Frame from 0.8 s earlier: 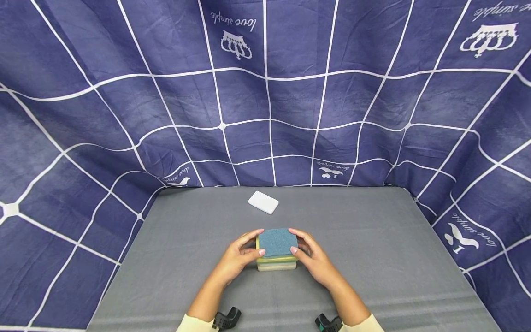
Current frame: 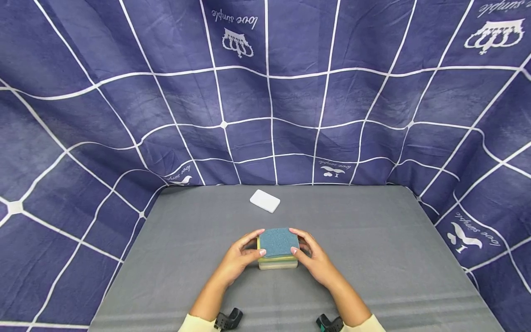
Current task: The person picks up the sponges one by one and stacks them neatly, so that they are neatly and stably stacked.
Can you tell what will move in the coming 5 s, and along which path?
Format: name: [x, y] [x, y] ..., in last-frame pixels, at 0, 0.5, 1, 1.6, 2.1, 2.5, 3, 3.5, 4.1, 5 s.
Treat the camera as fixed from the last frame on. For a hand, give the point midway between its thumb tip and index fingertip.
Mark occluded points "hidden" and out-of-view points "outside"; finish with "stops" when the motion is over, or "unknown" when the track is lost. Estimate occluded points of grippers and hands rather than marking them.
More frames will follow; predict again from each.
left hand: [261, 244] [260, 240] [256, 224] [255, 205] [253, 197] [253, 195] [252, 196] [250, 195] [248, 196] [247, 202]

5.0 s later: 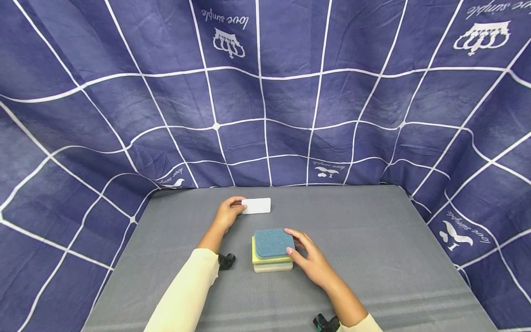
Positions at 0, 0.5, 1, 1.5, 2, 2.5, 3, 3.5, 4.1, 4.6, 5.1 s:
white rectangular sponge: [256, 206] [256, 208] [257, 202] [257, 205] [256, 203] [261, 207] [268, 223] [272, 235] [274, 239] stops
left hand: [241, 205] [241, 204] [240, 199] [239, 200] [241, 207] [246, 216] [252, 227] [256, 240] [257, 242] stops

